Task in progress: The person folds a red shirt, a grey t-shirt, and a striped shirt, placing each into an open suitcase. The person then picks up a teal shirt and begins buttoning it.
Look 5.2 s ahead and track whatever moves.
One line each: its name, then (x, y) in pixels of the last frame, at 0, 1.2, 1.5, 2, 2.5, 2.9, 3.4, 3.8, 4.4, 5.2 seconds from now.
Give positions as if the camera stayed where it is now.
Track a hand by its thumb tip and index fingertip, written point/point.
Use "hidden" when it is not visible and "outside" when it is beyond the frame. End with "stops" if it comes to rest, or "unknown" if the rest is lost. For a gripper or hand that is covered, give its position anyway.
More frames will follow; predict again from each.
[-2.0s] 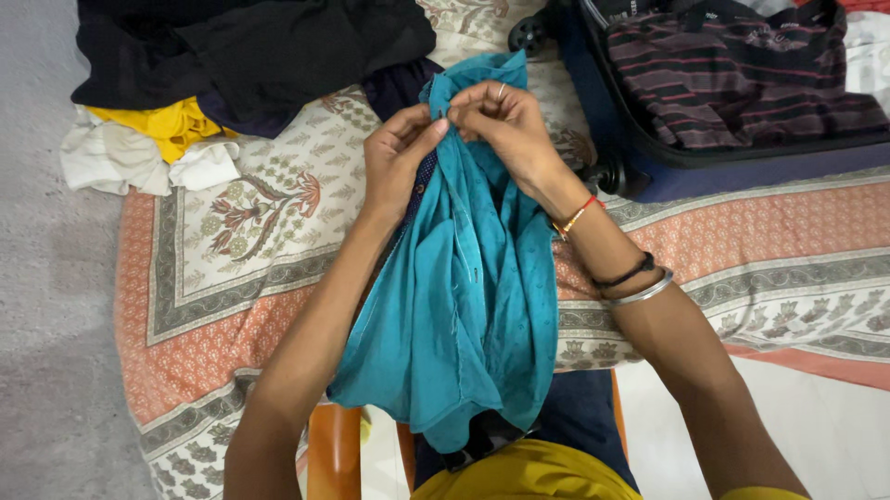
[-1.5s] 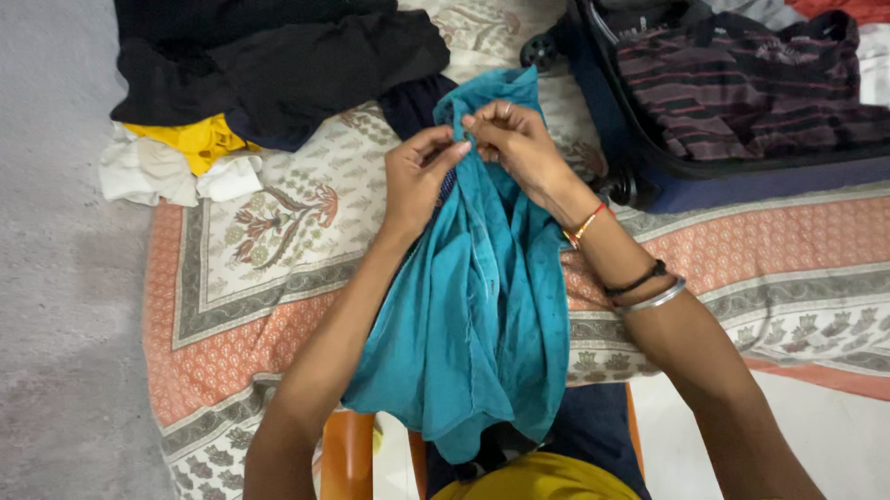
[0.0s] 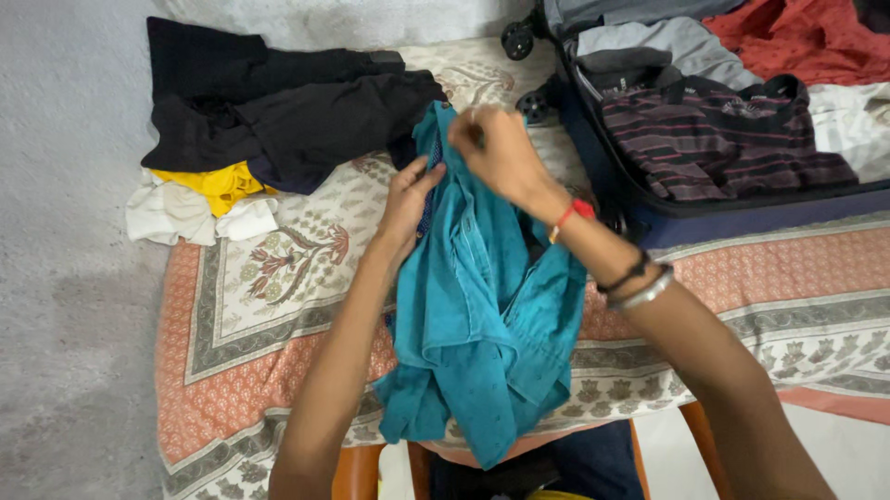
left hand: (443, 164)/(451, 158) (431, 164)/(428, 163) (446, 168)/(444, 169) (437, 165)/(435, 165) (454, 179)/(443, 178) (436, 162)/(433, 161) (441, 161)/(438, 161) (446, 164)/(443, 162) (454, 168)/(456, 160) (452, 168)/(451, 163)
right hand: (456, 135)/(456, 135) (465, 174)/(466, 172) (478, 147)/(483, 155) (468, 178)/(469, 178) (490, 148)/(491, 149) (460, 207)/(458, 197) (487, 155)/(482, 154) (488, 153)/(494, 134) (473, 166)/(480, 141) (479, 165)/(478, 138)

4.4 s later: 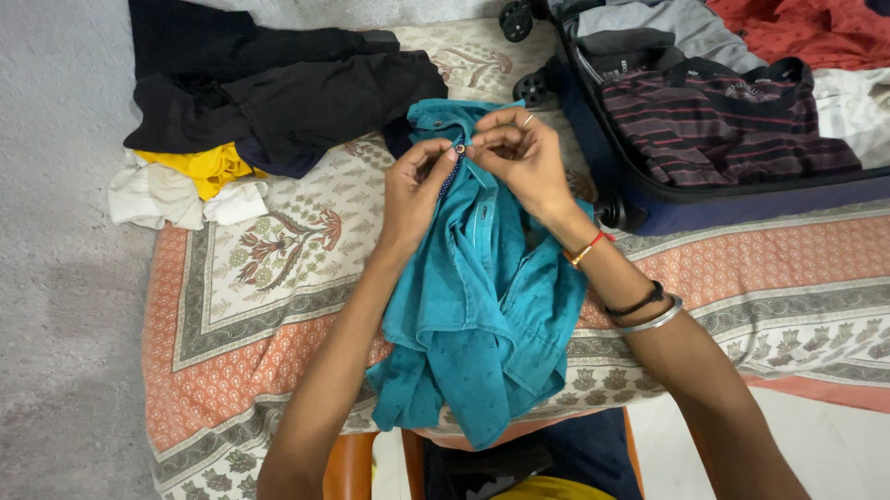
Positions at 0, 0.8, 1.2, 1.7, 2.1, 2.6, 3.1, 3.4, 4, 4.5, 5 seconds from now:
left hand: (453, 154)/(455, 146) (451, 154)/(451, 149) (454, 161)/(457, 153) (451, 159)/(463, 159) (448, 158)/(461, 160) (451, 158)/(457, 160) (452, 158)/(451, 154) (452, 158)/(457, 157) (432, 190)/(433, 173) (450, 191)/(442, 171) (448, 168)/(446, 166)
right hand: (473, 153)/(481, 127) (479, 152)/(478, 124) (469, 160)/(476, 128) (463, 164)/(471, 131) (459, 170)/(468, 134) (464, 163)/(470, 151) (464, 171)/(465, 156) (467, 174)/(469, 151) (483, 94)/(488, 83) (480, 192)/(499, 195) (485, 177)/(485, 178)

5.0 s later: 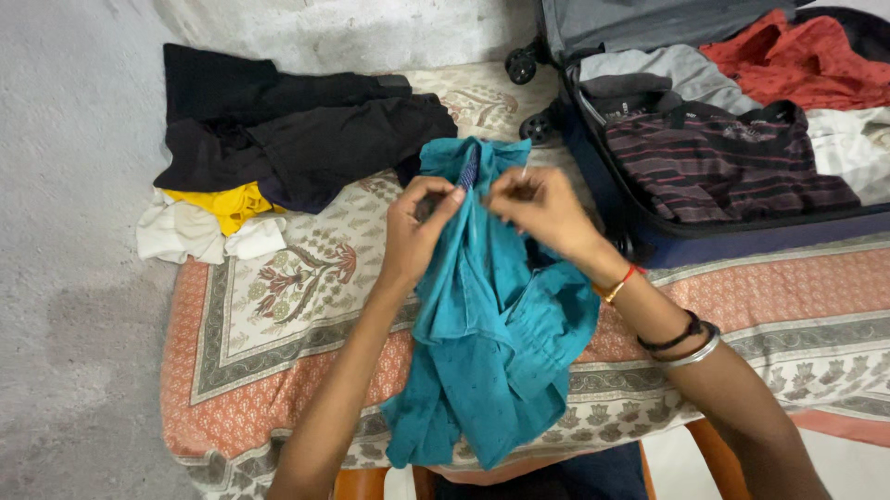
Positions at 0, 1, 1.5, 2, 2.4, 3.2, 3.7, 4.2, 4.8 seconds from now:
left hand: (458, 196)/(456, 195) (461, 201)/(444, 187) (461, 202)/(444, 188) (462, 206)/(448, 191) (462, 204)/(453, 193) (463, 206)/(441, 187) (457, 211)/(437, 190) (472, 225)/(455, 188) (425, 267)/(421, 253)
right hand: (494, 204)/(493, 206) (478, 213)/(485, 189) (472, 220)/(477, 184) (484, 210)/(487, 184) (475, 209)/(483, 179) (478, 215)/(486, 180) (486, 208)/(496, 181) (497, 192)/(510, 176) (477, 275)/(483, 254)

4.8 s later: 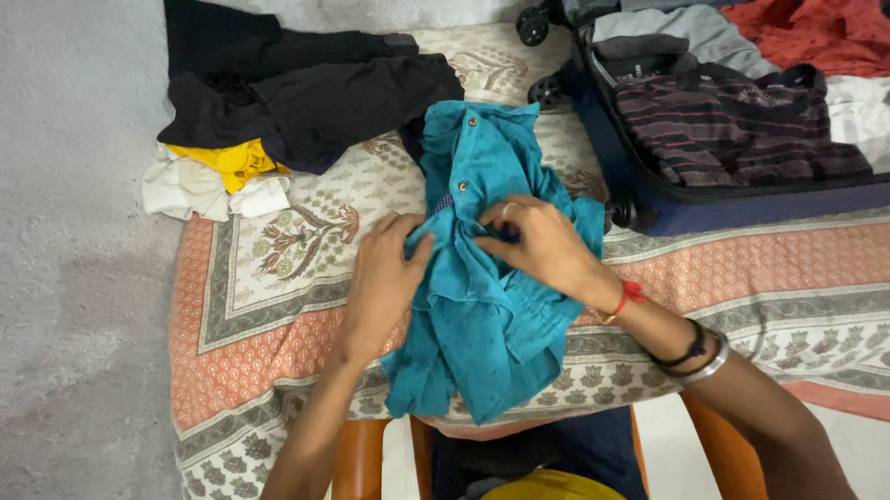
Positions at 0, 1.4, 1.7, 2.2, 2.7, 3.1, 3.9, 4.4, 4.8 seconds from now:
left hand: (428, 235)/(424, 221) (486, 298)/(483, 282) (488, 301)/(488, 283) (487, 299)/(485, 286) (477, 303)/(478, 289) (479, 303)/(479, 288) (480, 301)/(479, 290) (488, 306)/(490, 294) (491, 308)/(490, 303)
right hand: (480, 245)/(486, 225) (503, 296)/(499, 281) (509, 289)/(501, 277) (510, 303)/(502, 287) (513, 306)/(494, 291) (505, 307)/(499, 287) (501, 311)/(500, 289) (503, 313)/(508, 298) (502, 327)/(503, 307)

